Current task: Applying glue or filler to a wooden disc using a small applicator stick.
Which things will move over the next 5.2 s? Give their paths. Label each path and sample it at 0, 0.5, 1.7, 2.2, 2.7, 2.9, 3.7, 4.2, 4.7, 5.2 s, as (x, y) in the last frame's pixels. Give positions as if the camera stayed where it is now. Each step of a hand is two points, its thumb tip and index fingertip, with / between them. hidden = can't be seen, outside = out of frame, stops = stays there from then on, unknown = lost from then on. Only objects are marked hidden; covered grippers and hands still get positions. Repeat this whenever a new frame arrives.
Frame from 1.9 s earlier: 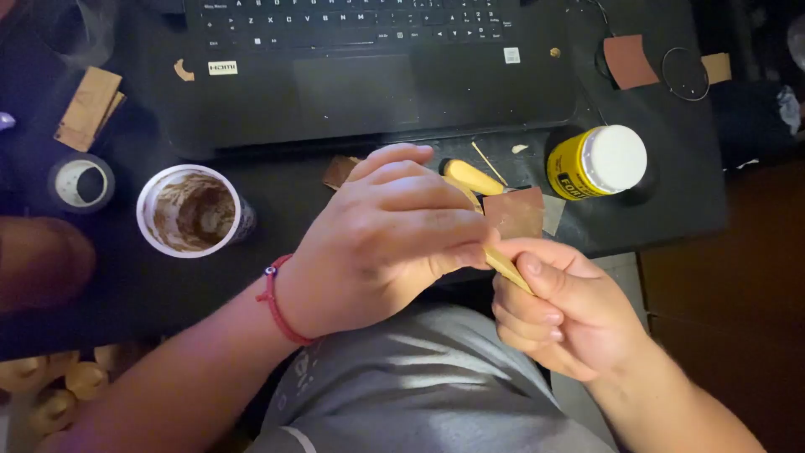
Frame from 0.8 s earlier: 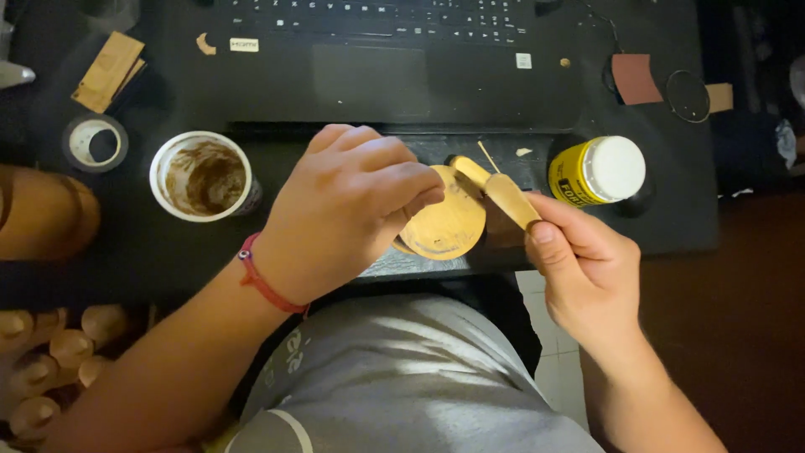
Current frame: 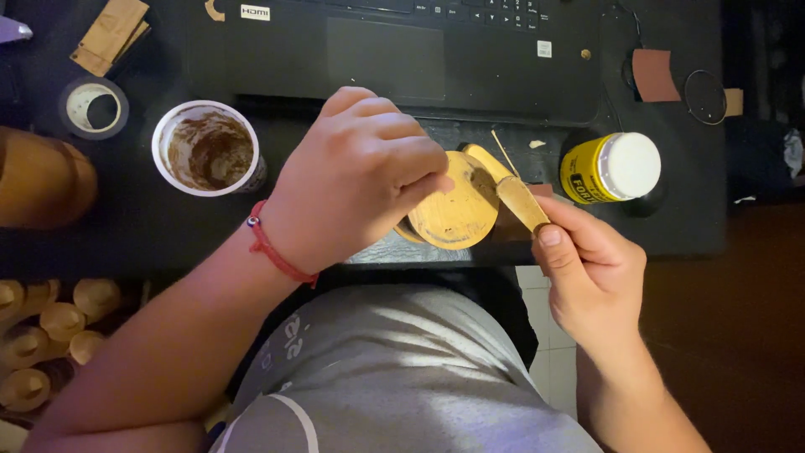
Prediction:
flat wooden applicator stick: (526, 206) (467, 199) (530, 205) (542, 212) (545, 213) (547, 214) (546, 212) (545, 216) stops
left hand: (454, 176)/(419, 184) (414, 214)/(430, 150) (409, 199)/(415, 191) (425, 196)/(423, 152) (438, 215)/(430, 172) (440, 226)/(427, 181) (444, 242)/(428, 180) (459, 238)/(454, 164) (431, 261)/(424, 181) (426, 268)/(423, 182)
right hand: (545, 232)/(534, 199) (499, 215)/(476, 198) (550, 226)/(544, 205) (563, 235)/(561, 212) (565, 239)/(562, 214) (567, 238)/(565, 214) (567, 235)/(565, 211) (565, 240)/(561, 215) stops

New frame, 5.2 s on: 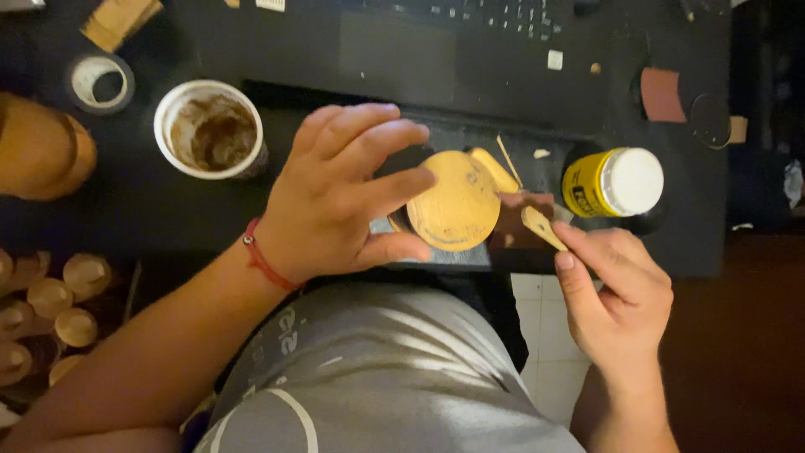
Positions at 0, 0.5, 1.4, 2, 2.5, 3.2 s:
flat wooden applicator stick: (543, 228) (541, 249) (533, 257) (531, 252) (529, 252) (544, 256)
left hand: (422, 266)/(424, 180) (409, 258)/(413, 161) (454, 245)/(438, 232) (458, 240)/(443, 233) (453, 243)/(432, 239) (425, 226)/(431, 231)
right hand: (562, 251)/(561, 229) (557, 269)/(562, 246) (551, 278)/(553, 260) (550, 271)/(549, 252) (547, 271)/(547, 252) (563, 278)/(550, 249)

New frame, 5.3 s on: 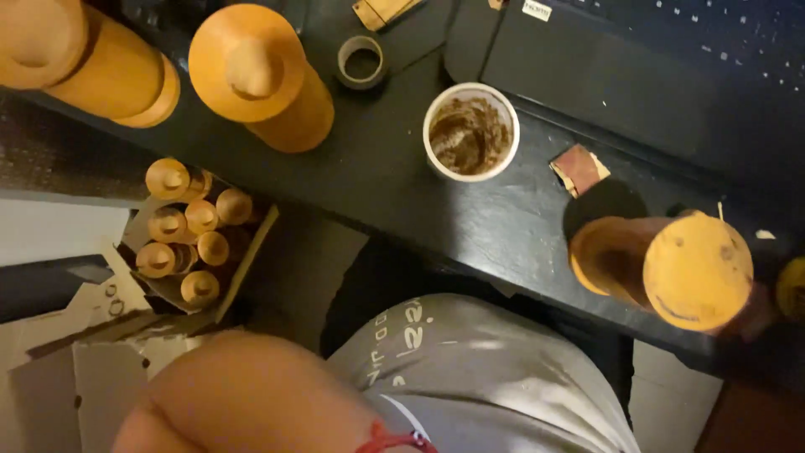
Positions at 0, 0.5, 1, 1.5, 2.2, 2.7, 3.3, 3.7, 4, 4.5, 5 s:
flat wooden applicator stick: hidden hidden outside outside (730, 290) (488, 301) (454, 342) hidden hidden hidden hidden
plastic yogurt cup of brown filler: (470, 132) (470, 132) (468, 162) (411, 166) (449, 220) (468, 300) (432, 390) (418, 398) (436, 365) outside (469, 394)

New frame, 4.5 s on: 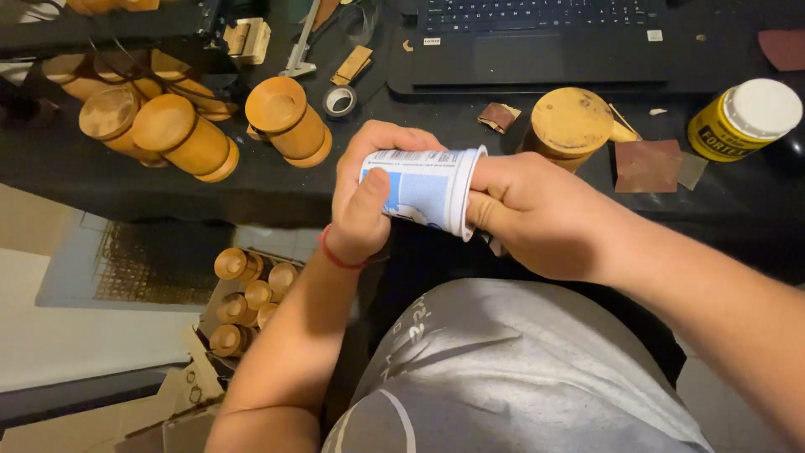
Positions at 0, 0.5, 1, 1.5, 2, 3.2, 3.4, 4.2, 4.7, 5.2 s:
flat wooden applicator stick: hidden hidden (523, 159) (516, 183) (447, 231) hidden hidden hidden (517, 189) (610, 141)
plastic yogurt cup of brown filler: (424, 189) (446, 206) (427, 163) (430, 194) (419, 225) (447, 217) (453, 225) (473, 220) (421, 169) (414, 140)
left hand: (381, 173)/(419, 149) (426, 146)/(450, 180) (388, 130)/(425, 143) (397, 154)/(431, 156) (401, 171)/(434, 188) (423, 169)/(453, 196) (427, 181)/(459, 197) (430, 183)/(468, 181) (388, 150)/(411, 134) (430, 177)/(420, 131)
right hand: (456, 200)/(447, 223) (503, 232)/(481, 229) (563, 173)/(534, 161) (564, 199)/(539, 179) (498, 242)/(495, 242) (515, 231)/(503, 229) (488, 245)/(493, 254) (497, 240)/(468, 250) (566, 220)/(524, 208) (645, 176)/(614, 170)

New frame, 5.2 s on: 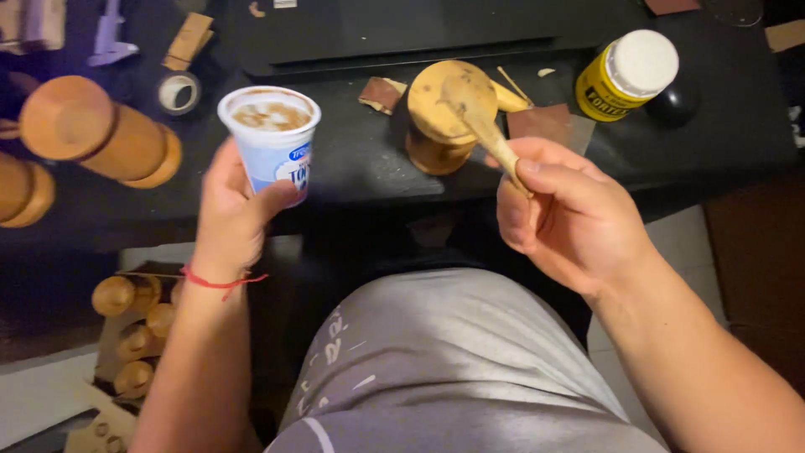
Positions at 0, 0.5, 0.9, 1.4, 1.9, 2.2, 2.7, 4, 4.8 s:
flat wooden applicator stick: (485, 131) (478, 86) (493, 92) (515, 119) (522, 121) (520, 124) (522, 125) (522, 129) (544, 97)
plastic yogurt cup of brown filler: (272, 141) (247, 105) stops
left hand: (298, 186)/(280, 127) (294, 129)/(207, 92) (473, 114)/(415, 30) (477, 81)/(440, 93) (459, 80)/(443, 95) (477, 86)/(446, 89) (463, 66)/(454, 79) (457, 39)/(472, 50) (464, 65)/(425, 96)
right hand: (525, 169)/(494, 163) (513, 99)/(505, 94) (529, 105)/(519, 102) (554, 135)/(545, 124) (554, 130)/(547, 123) (556, 138)/(548, 128) (554, 137)/(546, 125) (538, 141)/(526, 130) (576, 111)/(557, 115)

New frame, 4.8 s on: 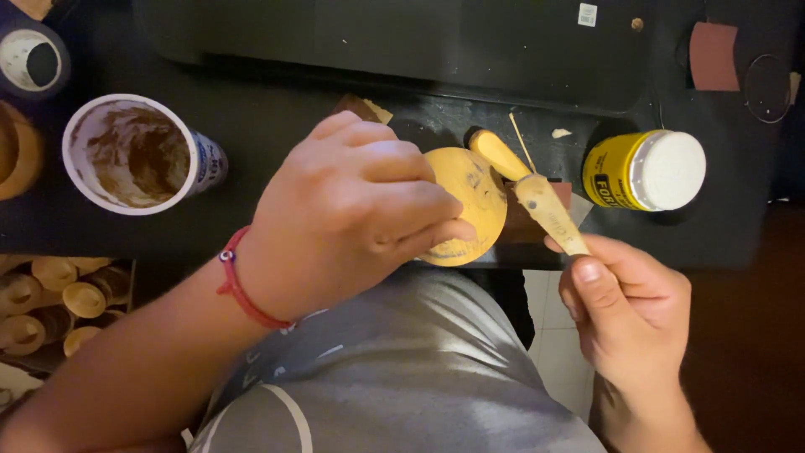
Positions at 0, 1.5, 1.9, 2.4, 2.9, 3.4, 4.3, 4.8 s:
flat wooden applicator stick: (551, 216) (542, 225) (546, 219) (550, 215) (544, 224) (447, 270) (429, 265) (404, 259)
left hand: (472, 212)/(410, 225) (494, 215)/(395, 213) (453, 180)/(479, 183) (454, 178)/(455, 193) (414, 197)/(434, 154) (396, 190)/(413, 183) (401, 239)/(417, 170) (400, 234)/(417, 167)
right hand: (583, 263)/(558, 239) (574, 273)/(557, 243) (576, 264)/(559, 236) (582, 259)/(564, 231) (579, 268)/(561, 242) (498, 284)/(493, 267) (485, 258)/(499, 263) (459, 249)/(477, 253)

